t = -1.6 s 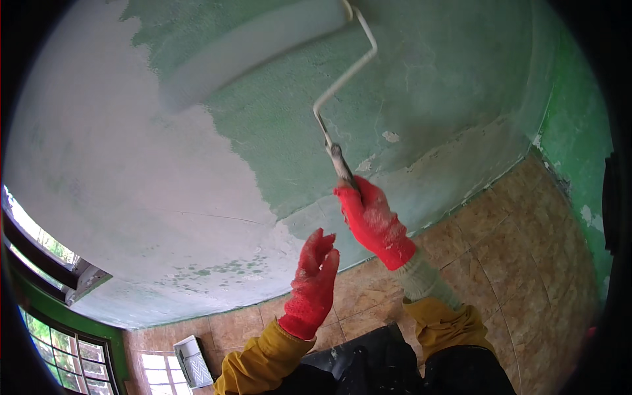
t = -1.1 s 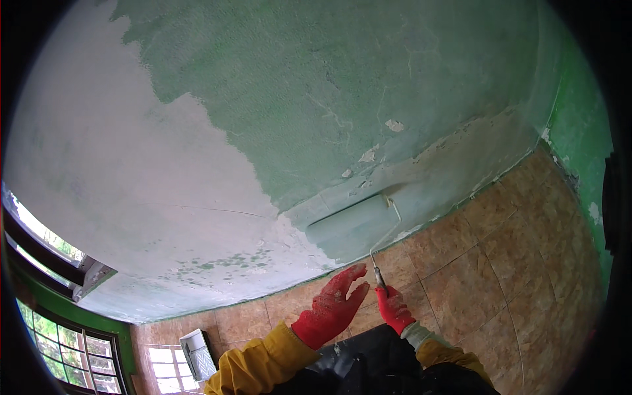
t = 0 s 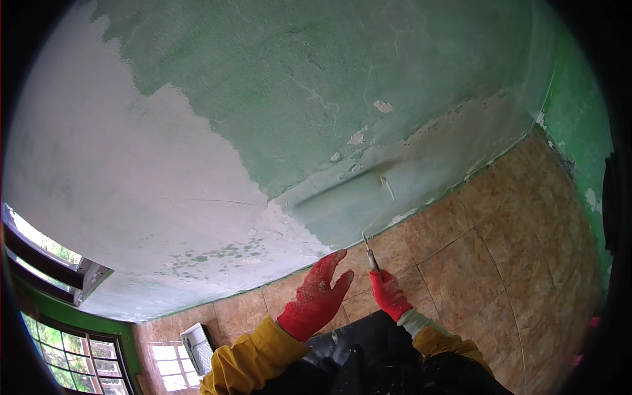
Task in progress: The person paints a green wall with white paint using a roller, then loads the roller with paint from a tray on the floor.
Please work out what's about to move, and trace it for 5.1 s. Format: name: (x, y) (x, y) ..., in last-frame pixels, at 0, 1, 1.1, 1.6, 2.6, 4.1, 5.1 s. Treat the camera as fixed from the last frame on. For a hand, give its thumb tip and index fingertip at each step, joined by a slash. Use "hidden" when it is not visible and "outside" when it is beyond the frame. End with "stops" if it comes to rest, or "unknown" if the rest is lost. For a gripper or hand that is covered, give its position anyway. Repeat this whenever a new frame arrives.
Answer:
paint roller: (343, 200) (347, 231) (342, 220) (334, 174) (351, 212) (300, 99) hidden
left hand: (349, 276)/(342, 253) (344, 279)/(337, 262) (342, 280)/(335, 263) (337, 273)/(332, 257) (332, 275)/(329, 258) (340, 270)/(334, 252) (347, 252)/(341, 232)
right hand: (371, 273)/(372, 281) (372, 284)/(374, 288) (373, 288)/(373, 284) (374, 270)/(377, 267) (390, 273)/(390, 285) (366, 223)/(364, 226) outside/(360, 16)

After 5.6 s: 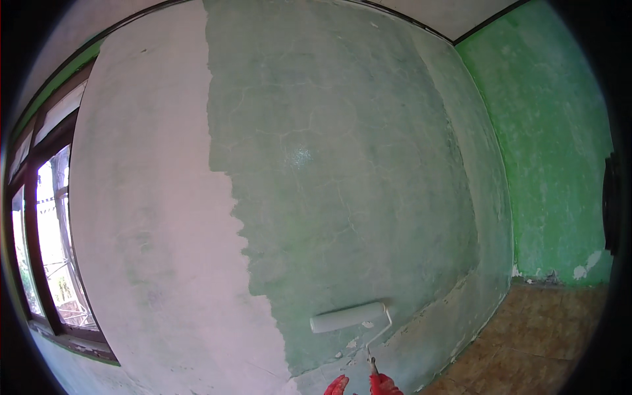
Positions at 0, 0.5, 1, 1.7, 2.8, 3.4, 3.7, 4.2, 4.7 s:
paint roller: (349, 317) (355, 163) (375, 298) (351, 194) (370, 314) (385, 388) outside (373, 360) outside
left hand: (357, 394)/(344, 377) outside/(350, 381) outside/(357, 384) outside/(365, 385) outside/(365, 390) outside/(360, 394) outside/(358, 394) outside/(361, 390) outside/(353, 394)
right hand: (369, 375)/(371, 375) (384, 231)/(381, 246) (404, 348)/(404, 354) (398, 256)/(394, 266) (407, 365)/(406, 373) outside outside (413, 393)/outside outside

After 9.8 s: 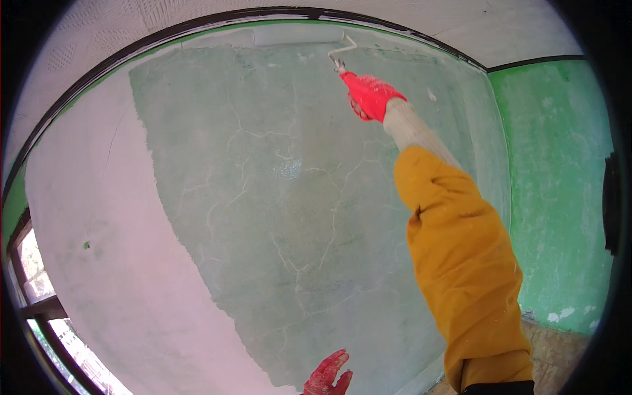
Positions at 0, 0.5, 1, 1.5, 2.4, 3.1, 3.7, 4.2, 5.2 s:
paint roller: (299, 35) (348, 133) (385, 361) outside outside (377, 392) outside outside (366, 349)
left hand: (347, 374)/(346, 356) (376, 393)/(377, 377) outside outside outside outside outside outside outside
right hand: (336, 75)/(346, 97) (406, 217)/(409, 229) (413, 393)/outside outside outside outside outside outside (399, 390)/(401, 393)

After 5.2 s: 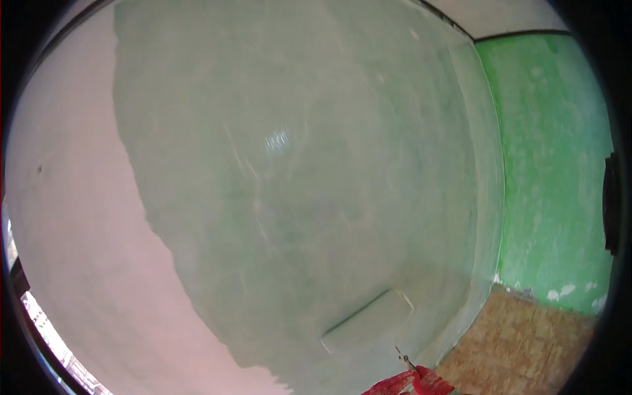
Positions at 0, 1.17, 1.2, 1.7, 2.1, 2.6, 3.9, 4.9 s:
paint roller: (362, 320) outside outside (351, 348) outside outside (335, 312) outside
left hand: (406, 391)/(411, 376) (304, 332)/(297, 280) (307, 341)/(301, 291) outside outside outside outside/(387, 380) (246, 304)/(228, 249)
right hand: (409, 370)/(410, 374) outside/(285, 8) outside/(296, 23) outside outside outside (393, 372)/(395, 377) outside

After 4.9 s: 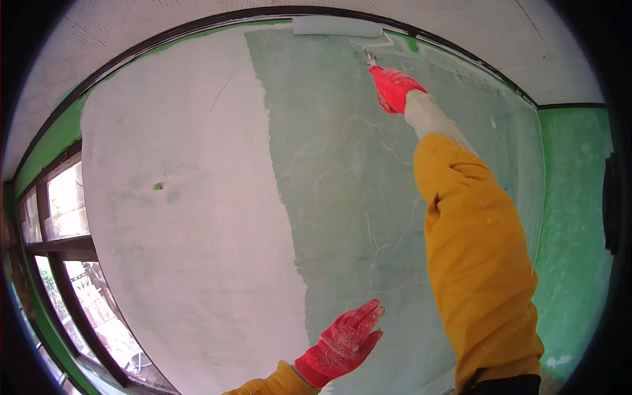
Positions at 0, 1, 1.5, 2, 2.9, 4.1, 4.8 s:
paint roller: (337, 27) outside outside outside outside (308, 29) (323, 198)
left hand: (378, 332)/(385, 310) outside outside outside outside (345, 311)/(350, 288) (335, 372)/(329, 351)
right hand: (370, 67)/(384, 91) outside outside outside outside (344, 71)/(359, 94) (377, 314)/(378, 317)

